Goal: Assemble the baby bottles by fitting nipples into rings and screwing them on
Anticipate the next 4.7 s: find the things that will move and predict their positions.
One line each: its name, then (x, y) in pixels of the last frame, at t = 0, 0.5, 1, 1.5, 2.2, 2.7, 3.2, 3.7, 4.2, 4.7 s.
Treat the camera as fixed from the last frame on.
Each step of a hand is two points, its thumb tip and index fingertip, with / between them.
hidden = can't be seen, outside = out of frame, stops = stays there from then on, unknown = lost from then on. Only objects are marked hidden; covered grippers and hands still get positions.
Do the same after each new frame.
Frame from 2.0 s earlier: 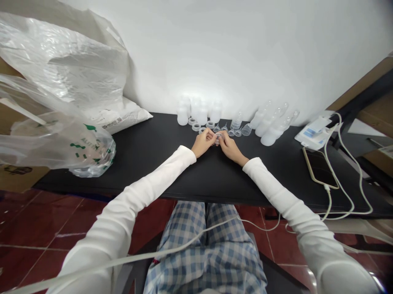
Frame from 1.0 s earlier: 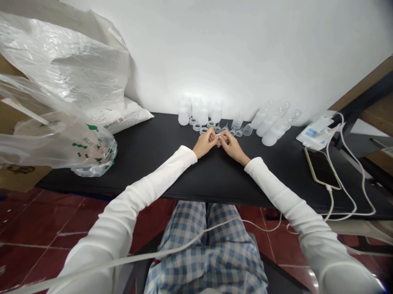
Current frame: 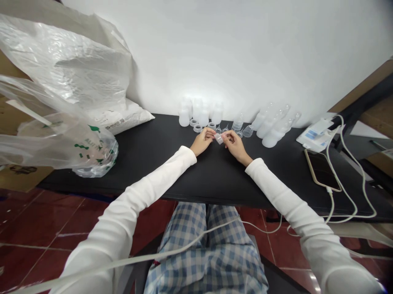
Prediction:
translucent screw ring with nipple: (219, 138) (218, 144) (218, 143) (223, 136) (225, 142) (221, 135) (230, 140) (229, 133) (220, 133) (218, 136)
frosted baby bottle: (184, 116) (184, 116) (180, 112) (208, 133) (212, 141) (208, 135) (216, 141) (216, 135) (207, 131) (206, 134)
clear bottle cap: (247, 131) (247, 131) (247, 131) (247, 131) (247, 131) (247, 131) (247, 131) (247, 130) (260, 127) (228, 135)
left hand: (212, 139)/(213, 133) (185, 123)/(174, 110) (185, 120)/(175, 112) (199, 138)/(206, 128) (210, 132)/(208, 136) (204, 123)/(203, 132) (220, 148)/(220, 136) (214, 141)/(217, 130) (203, 123)/(200, 129) (200, 121)/(201, 131)
right hand: (220, 136)/(223, 136) (217, 144)/(217, 141) (213, 145)/(217, 140) (221, 143)/(229, 136) (226, 133)/(224, 143) (220, 144)/(222, 130) (234, 131)/(228, 138) (251, 124)/(246, 124) (255, 125)/(257, 121) (224, 140)/(226, 134)

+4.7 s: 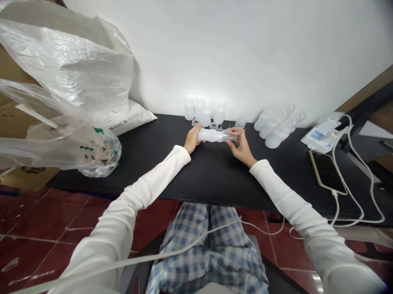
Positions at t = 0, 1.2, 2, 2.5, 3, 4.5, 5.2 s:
translucent screw ring with nipple: (220, 136) (219, 130) (227, 141) (226, 139) (236, 127) hidden hidden
frosted baby bottle: (208, 135) (206, 130) (214, 138) (214, 136) (222, 134) (264, 137) (264, 137)
clear bottle cap: (230, 136) (236, 132) (233, 142) (234, 139) (242, 122) hidden hidden
clear silicone nipple: (242, 134) (242, 134) (242, 134) hidden hidden (241, 134) (221, 141)
left hand: (202, 121)/(203, 131) (196, 119)/(198, 128) (211, 130)/(207, 134) (211, 127)/(208, 134) (223, 148)/(218, 131) (213, 131)/(209, 134) (212, 129)/(215, 132)
right hand: (226, 141)/(228, 135) (242, 130)/(238, 126) (228, 133)/(230, 141) (226, 136)/(231, 134) (232, 129)/(235, 125) (240, 138)/(241, 131) (222, 141)/(216, 140)

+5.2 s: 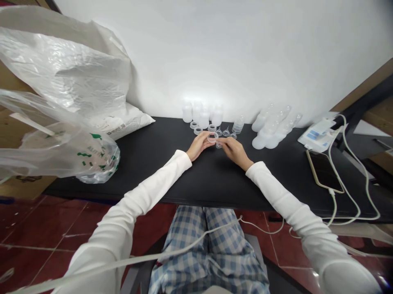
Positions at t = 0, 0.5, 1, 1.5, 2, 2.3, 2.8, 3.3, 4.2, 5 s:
left hand: (210, 132)/(213, 134) (219, 139)/(220, 133) (218, 142)/(211, 138) (218, 141)/(211, 138) (218, 142)/(210, 138) (219, 138)/(212, 139) (218, 139)/(213, 142) (218, 139)/(212, 141) (218, 139)/(213, 142) (216, 143)/(211, 143)
right hand: (220, 144)/(215, 142) (217, 137)/(223, 134) (214, 141)/(216, 139) (214, 138)/(216, 140) (213, 141)/(216, 139) (215, 139)/(217, 140) (215, 139)/(216, 140) (216, 138)/(216, 141) (216, 138)/(216, 141) (212, 141)/(214, 142)

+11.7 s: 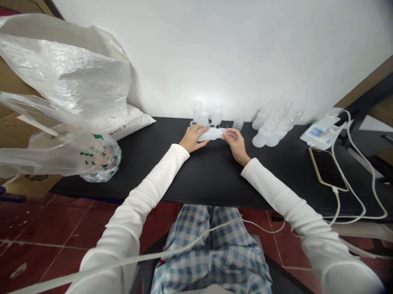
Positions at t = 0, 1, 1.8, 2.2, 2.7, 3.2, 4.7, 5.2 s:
translucent screw ring: (223, 133) (216, 139) (223, 141) (223, 141) (227, 137) (219, 130) (222, 142) (217, 136)
frosted baby bottle: (209, 134) (201, 139) (210, 140) (210, 140) (212, 137) (204, 132) (208, 141) (204, 137)
clear bottle cap: (239, 120) (239, 120) (239, 120) (239, 120) (239, 120) (239, 119) (228, 142) (223, 136)
left hand: (206, 141)/(206, 129) (199, 128)/(203, 141) (212, 135)/(210, 135) (212, 133)/(208, 136) (214, 142)/(210, 133) (203, 128)/(201, 129) (204, 129)/(202, 137) (198, 123)/(200, 133)
right hand: (223, 133)/(226, 131) (218, 144)/(215, 151) (219, 142)/(220, 135) (217, 145)/(221, 138) (224, 137)/(224, 136) (236, 114)/(237, 109) (225, 132)/(226, 141) (216, 139)/(219, 130)

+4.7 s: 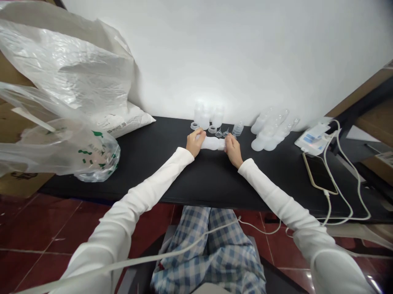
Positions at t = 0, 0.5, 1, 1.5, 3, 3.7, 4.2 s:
translucent screw ring: (223, 145) (218, 138) (225, 141) (224, 131) hidden hidden hidden
clear silicone nipple: hidden (224, 139) (226, 135) (229, 130) hidden hidden hidden
frosted baby bottle: (211, 143) (206, 139) (213, 141) (213, 135) (262, 128) hidden hidden
clear bottle cap: (229, 145) (225, 139) (230, 142) (231, 130) hidden hidden hidden
translucent screw ring: hidden hidden hidden hidden (200, 135) (208, 139) (210, 141)
clear silicone nipple: (233, 137) (233, 137) (233, 137) (233, 137) (233, 137) (225, 134) (226, 134)
left hand: (207, 131)/(204, 139) (200, 125)/(201, 135) (212, 140)/(209, 137) (208, 129)/(207, 134) (203, 141)/(202, 135) (212, 142)/(209, 139) (212, 137)/(208, 141)
right hand: (226, 134)/(227, 144) (218, 141)/(220, 133) (226, 131)/(230, 142) (224, 133)/(228, 129) (252, 123)/(258, 112) (225, 140)/(224, 136) (227, 138)/(226, 133)

